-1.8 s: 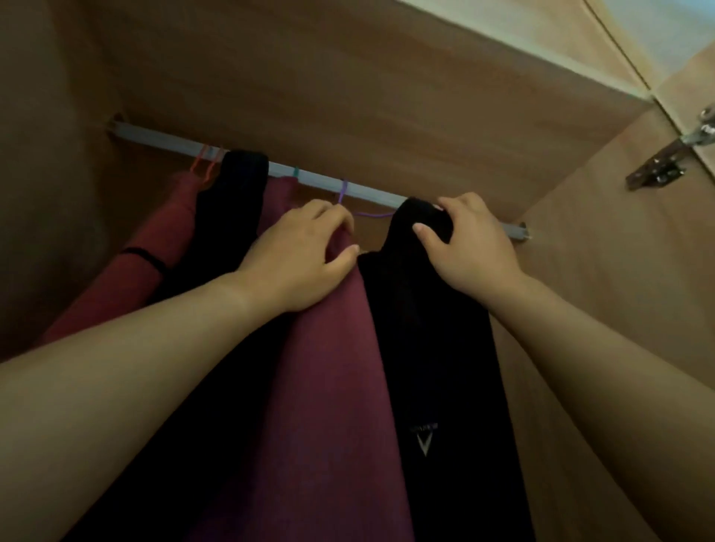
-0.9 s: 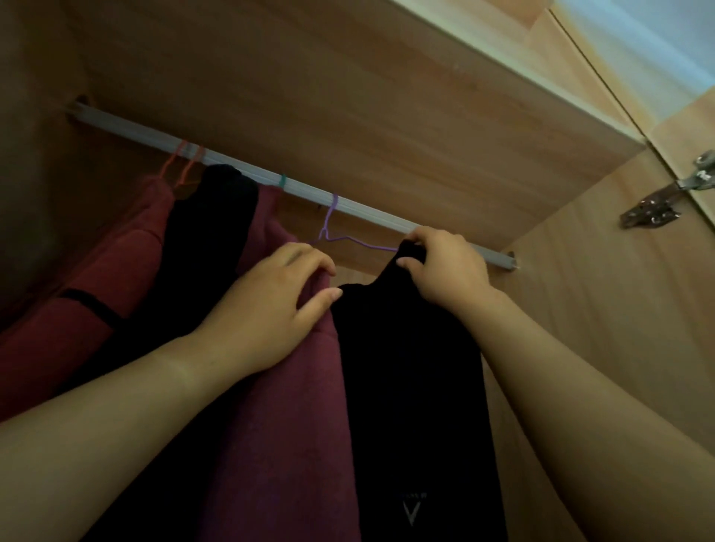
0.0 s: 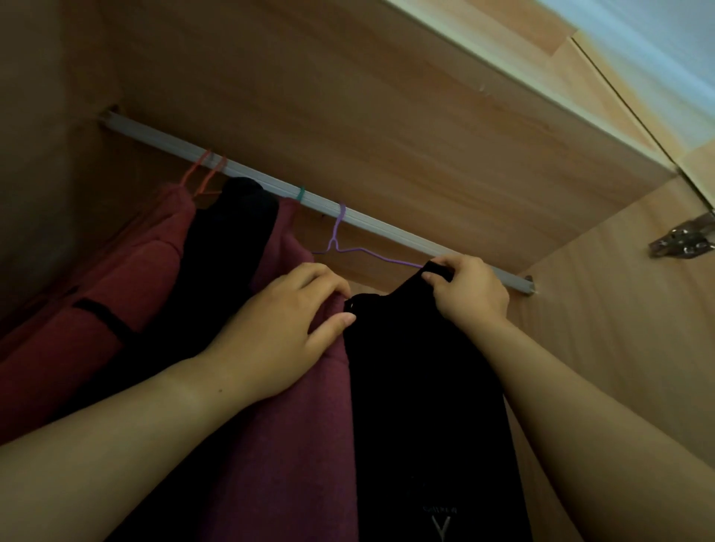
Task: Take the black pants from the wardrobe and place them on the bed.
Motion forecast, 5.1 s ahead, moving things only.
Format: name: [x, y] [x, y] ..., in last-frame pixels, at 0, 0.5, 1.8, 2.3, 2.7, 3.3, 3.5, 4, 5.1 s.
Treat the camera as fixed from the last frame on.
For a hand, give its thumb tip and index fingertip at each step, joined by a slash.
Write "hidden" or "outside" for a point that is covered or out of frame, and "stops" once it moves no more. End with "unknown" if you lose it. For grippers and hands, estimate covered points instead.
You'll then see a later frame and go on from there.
black drawstring pants on purple hanger: [430, 408] [453, 388] outside hidden hidden hidden hidden hidden hidden
left hand: [356, 315]/[355, 295] [357, 315]/[357, 295] outside/[444, 484] outside unknown
right hand: [429, 267]/[428, 260] [464, 240]/[460, 235] outside unknown

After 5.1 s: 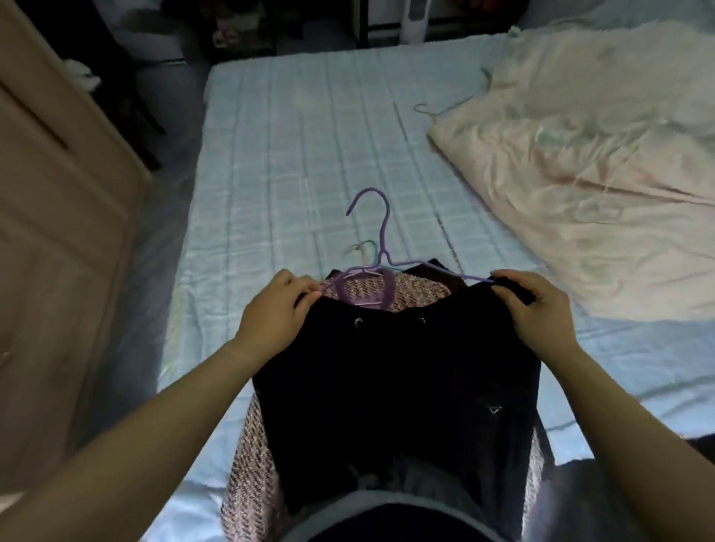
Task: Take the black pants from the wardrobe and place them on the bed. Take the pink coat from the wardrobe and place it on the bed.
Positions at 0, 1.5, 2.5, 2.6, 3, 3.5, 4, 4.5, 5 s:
left hand: [317, 290]/[319, 289] outside unknown
right hand: [495, 290]/[489, 276] outside/[195, 541] unknown

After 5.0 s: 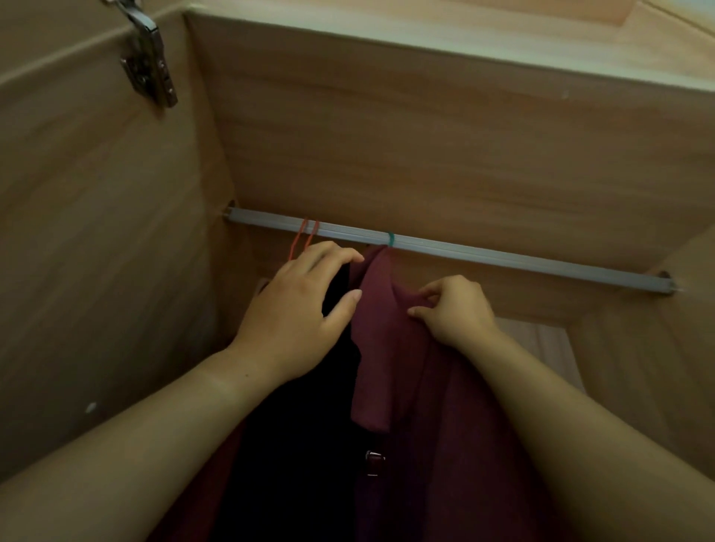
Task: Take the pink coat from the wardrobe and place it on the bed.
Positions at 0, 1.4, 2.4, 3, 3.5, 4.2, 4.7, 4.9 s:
pink coat on teal hanger: [441, 419] [543, 454] hidden hidden hidden hidden hidden hidden
left hand: [359, 290]/[364, 259] [369, 309]/[368, 260] unknown
right hand: [409, 307]/[417, 290] [614, 303]/[611, 288] unknown

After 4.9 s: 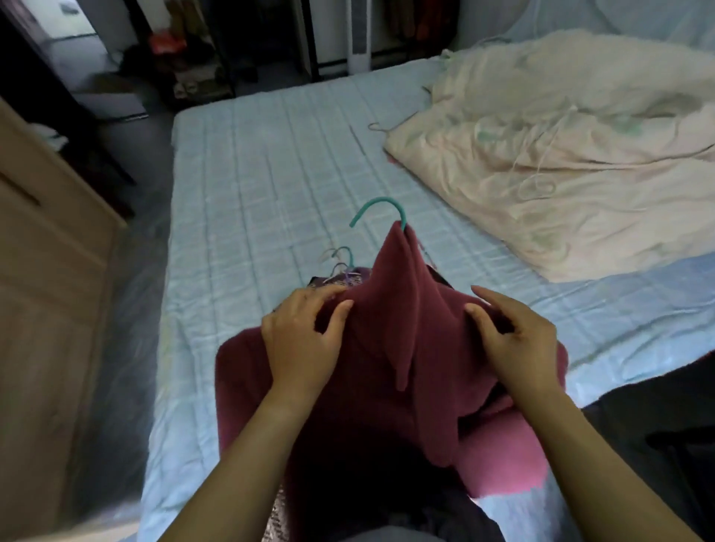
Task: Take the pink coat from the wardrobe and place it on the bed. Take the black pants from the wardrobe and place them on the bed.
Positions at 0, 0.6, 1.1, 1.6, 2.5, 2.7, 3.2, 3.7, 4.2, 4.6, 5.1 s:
pink coat on teal hanger: [385, 386] [377, 343] [368, 353] stops
left hand: [347, 299]/[344, 289] [316, 266]/[299, 267] [356, 316]/[325, 318] [253, 541]/[214, 533] unknown
right hand: [468, 306]/[471, 287] [386, 256]/[384, 249] [379, 291]/[376, 278] [271, 488]/[274, 451] unknown

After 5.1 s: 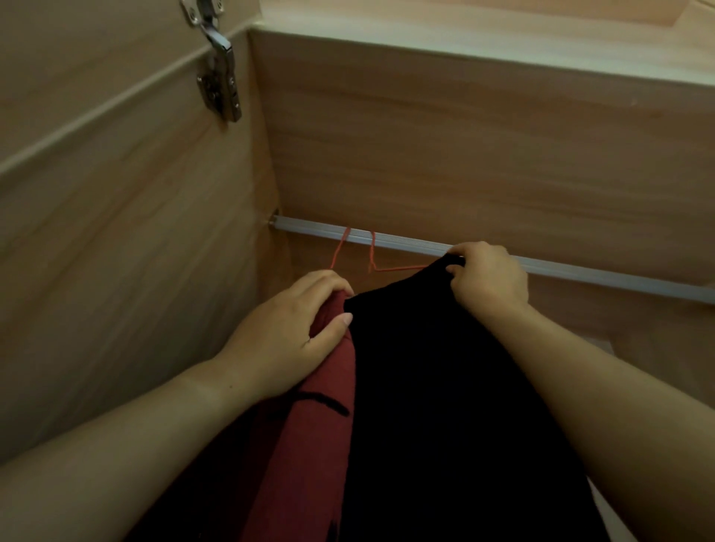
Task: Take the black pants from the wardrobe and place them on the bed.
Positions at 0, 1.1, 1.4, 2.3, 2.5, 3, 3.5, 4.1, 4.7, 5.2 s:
black elastic-waist pants on orange hanger: [452, 413] [656, 399] outside hidden hidden hidden hidden hidden hidden hidden
left hand: [352, 315]/[358, 294] [431, 322]/[418, 286] [438, 329]/[423, 278] outside unknown
right hand: [457, 262]/[448, 253] [618, 243]/[604, 226] [703, 294]/[684, 267] unknown

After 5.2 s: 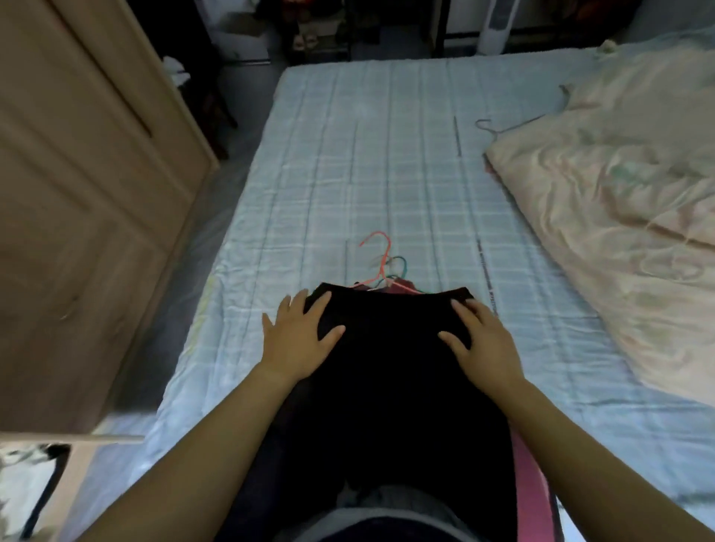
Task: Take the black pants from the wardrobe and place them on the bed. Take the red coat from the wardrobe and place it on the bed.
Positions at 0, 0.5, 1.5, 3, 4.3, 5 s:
black elastic-waist pants on orange hanger: [391, 391] [345, 394] hidden hidden hidden hidden
left hand: [343, 326]/[326, 292] [308, 420]/[284, 382] unknown
right hand: [443, 331]/[454, 304] [348, 387]/[342, 345] unknown

